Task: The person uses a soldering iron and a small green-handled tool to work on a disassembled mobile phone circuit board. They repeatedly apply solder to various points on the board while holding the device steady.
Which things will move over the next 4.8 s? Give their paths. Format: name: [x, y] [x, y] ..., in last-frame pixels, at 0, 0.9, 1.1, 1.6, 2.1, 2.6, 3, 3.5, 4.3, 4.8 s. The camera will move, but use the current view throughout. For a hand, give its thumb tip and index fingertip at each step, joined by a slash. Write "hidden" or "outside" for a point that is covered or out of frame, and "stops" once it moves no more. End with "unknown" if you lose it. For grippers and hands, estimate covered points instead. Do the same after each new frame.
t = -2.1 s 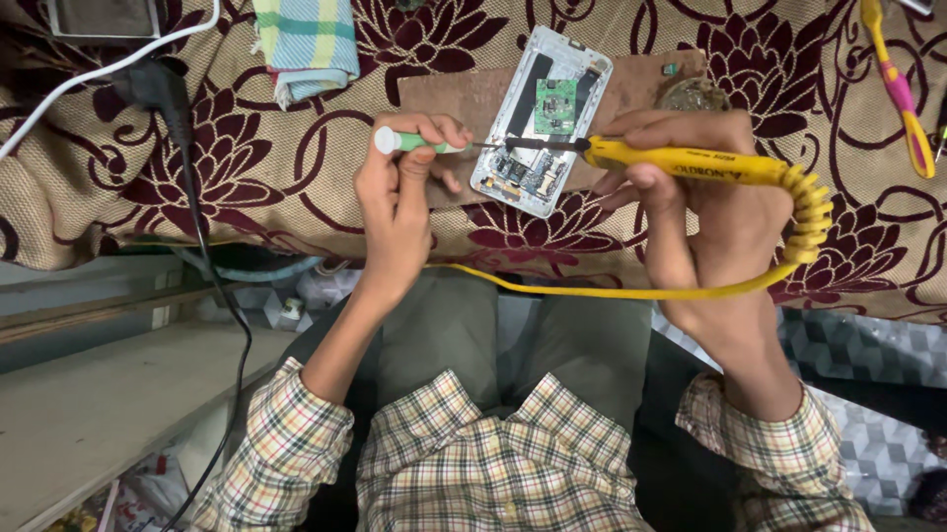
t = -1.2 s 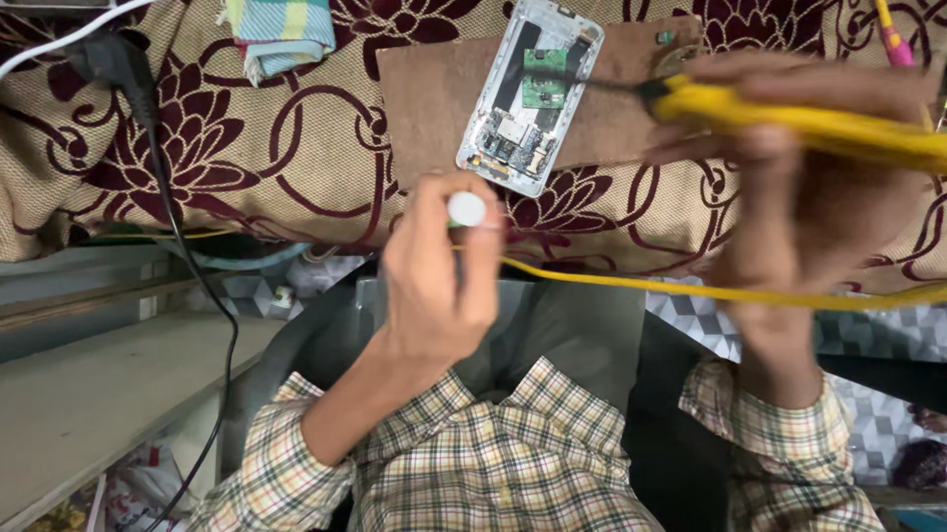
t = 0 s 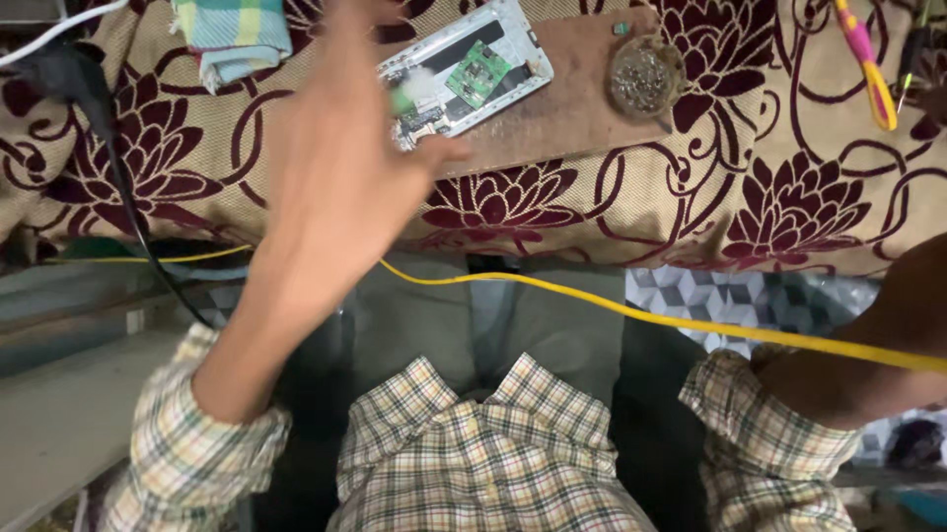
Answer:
yellow soldering iron: hidden hidden [911, 14] [945, 38] [887, 78] [844, 96] [858, 97] [688, 114] [659, 121] [659, 105]
green-handled screwdriver: [400, 103] hidden hidden hidden [424, 125] [424, 130] [370, 80] [393, 113] [419, 122] [419, 110]
disassembled white phone: [462, 77] [437, 31] [445, 54] [482, 52] [489, 90] [495, 100] stops
small green circuit board: [478, 74] hidden hidden [473, 77] [475, 102] [480, 115] stops
left hand: [453, 150]/[383, 32] [465, 115]/[483, 115] [447, 129]/[473, 89] [521, 130]/outside [459, 159]/[420, 1] [464, 178]/[421, 3] [401, 95]/[402, 52] [393, 122]/[391, 85] [415, 128]/[422, 99] [411, 113]/[424, 92]

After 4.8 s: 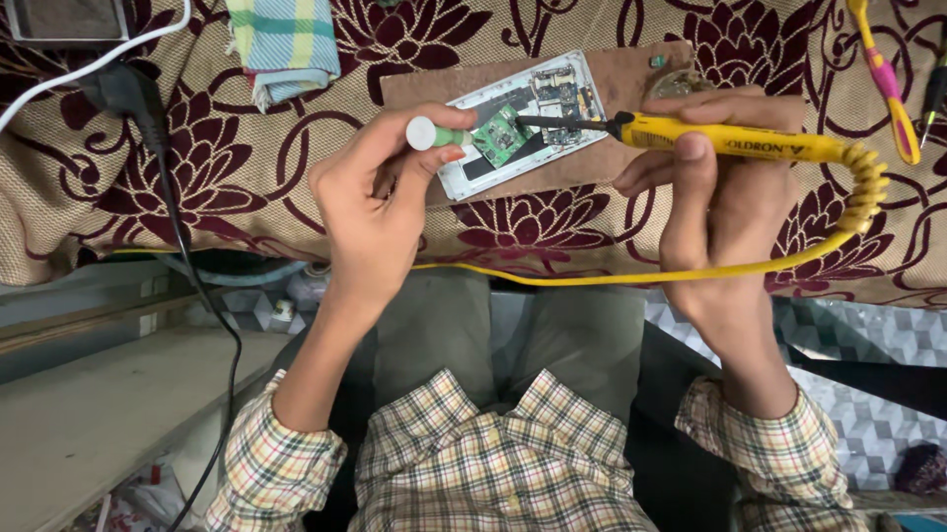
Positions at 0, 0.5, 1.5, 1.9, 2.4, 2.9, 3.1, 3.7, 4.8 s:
yellow soldering iron: [692, 137] [693, 137] [696, 149] [696, 141] [699, 124] [699, 126] [697, 128] [693, 132] [712, 116]
green-handled screwdriver: [448, 136] [442, 138] [417, 131] [405, 120] [414, 128] [409, 130] [409, 128] [410, 125] [407, 110]
left hand: [440, 139]/[455, 118] [431, 137]/[448, 119] [408, 138]/[439, 131] [396, 121]/[420, 131] [410, 132]/[432, 136] [402, 130]/[425, 135] [403, 131]/[427, 136] [404, 130]/[427, 132] [401, 111]/[426, 122]
right hand: [695, 134]/[699, 127] [696, 136]/[698, 119] [691, 150]/[692, 133] [694, 140]/[697, 118] [695, 121]/[701, 110] [697, 121]/[695, 112] [694, 126]/[695, 113] [682, 131]/[688, 117] [719, 120]/[707, 100]

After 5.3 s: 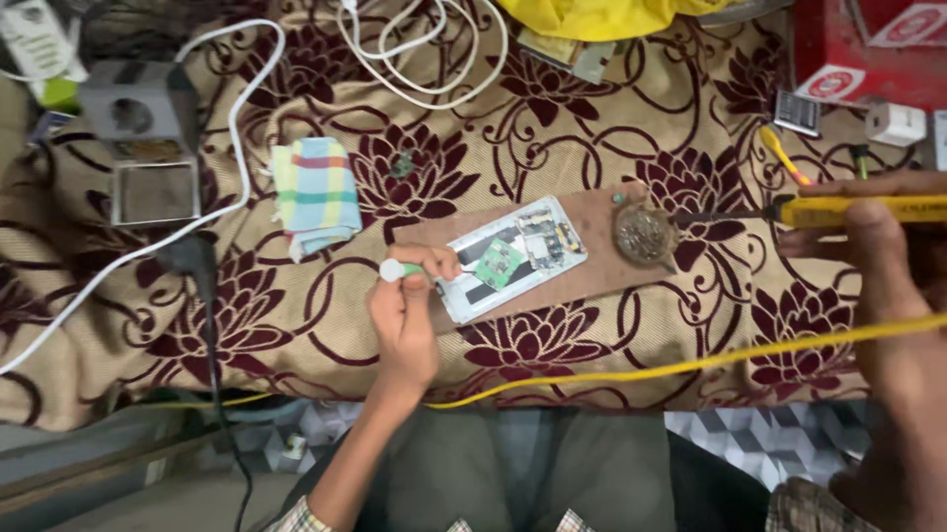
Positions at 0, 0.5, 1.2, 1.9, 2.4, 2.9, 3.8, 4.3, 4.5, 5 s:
yellow soldering iron: [843, 210] [792, 202] [760, 241] [666, 268] [664, 269] [654, 271] stops
green-handled screwdriver: [419, 269] [428, 271] [432, 270] [430, 273] [431, 273] [430, 273] [434, 278] [438, 279] [434, 272] [459, 267]
left hand: [417, 269]/[437, 273] [428, 273]/[442, 274] [431, 273]/[447, 275] [428, 275]/[447, 274] [428, 275]/[446, 273] [429, 275]/[448, 275] [435, 278]/[452, 276] [434, 283]/[456, 280] [432, 272]/[453, 274] [454, 270]/[457, 231]
right hand: [862, 185]/[837, 182] [793, 195]/[785, 184] [770, 233]/[752, 226] [659, 271]/[657, 252] [653, 268]/[657, 247] [643, 270]/[650, 250] stops

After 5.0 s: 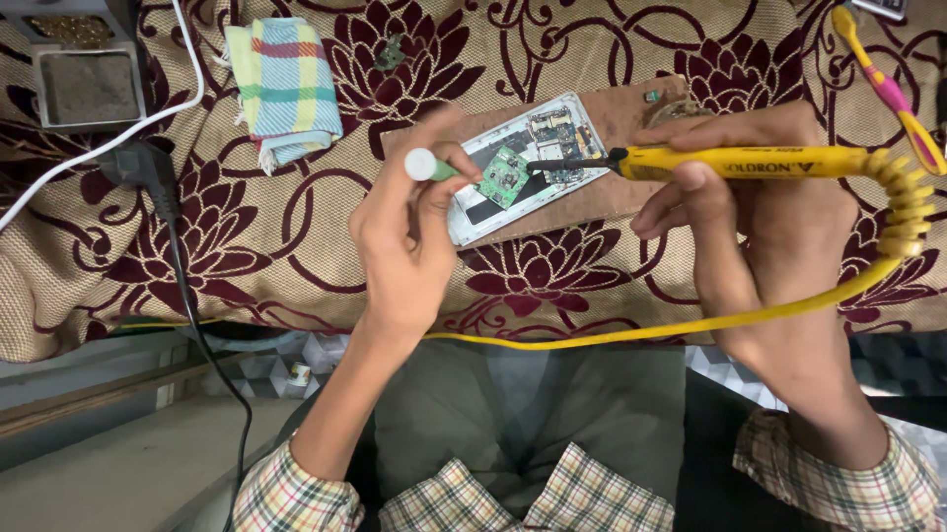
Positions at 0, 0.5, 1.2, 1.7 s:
green-handled screwdriver: [447, 171] [431, 168] [435, 177] [467, 195]
left hand: [441, 176]/[443, 123] [424, 176]/[389, 161] [461, 183]/[398, 172] [477, 198]/[437, 195]

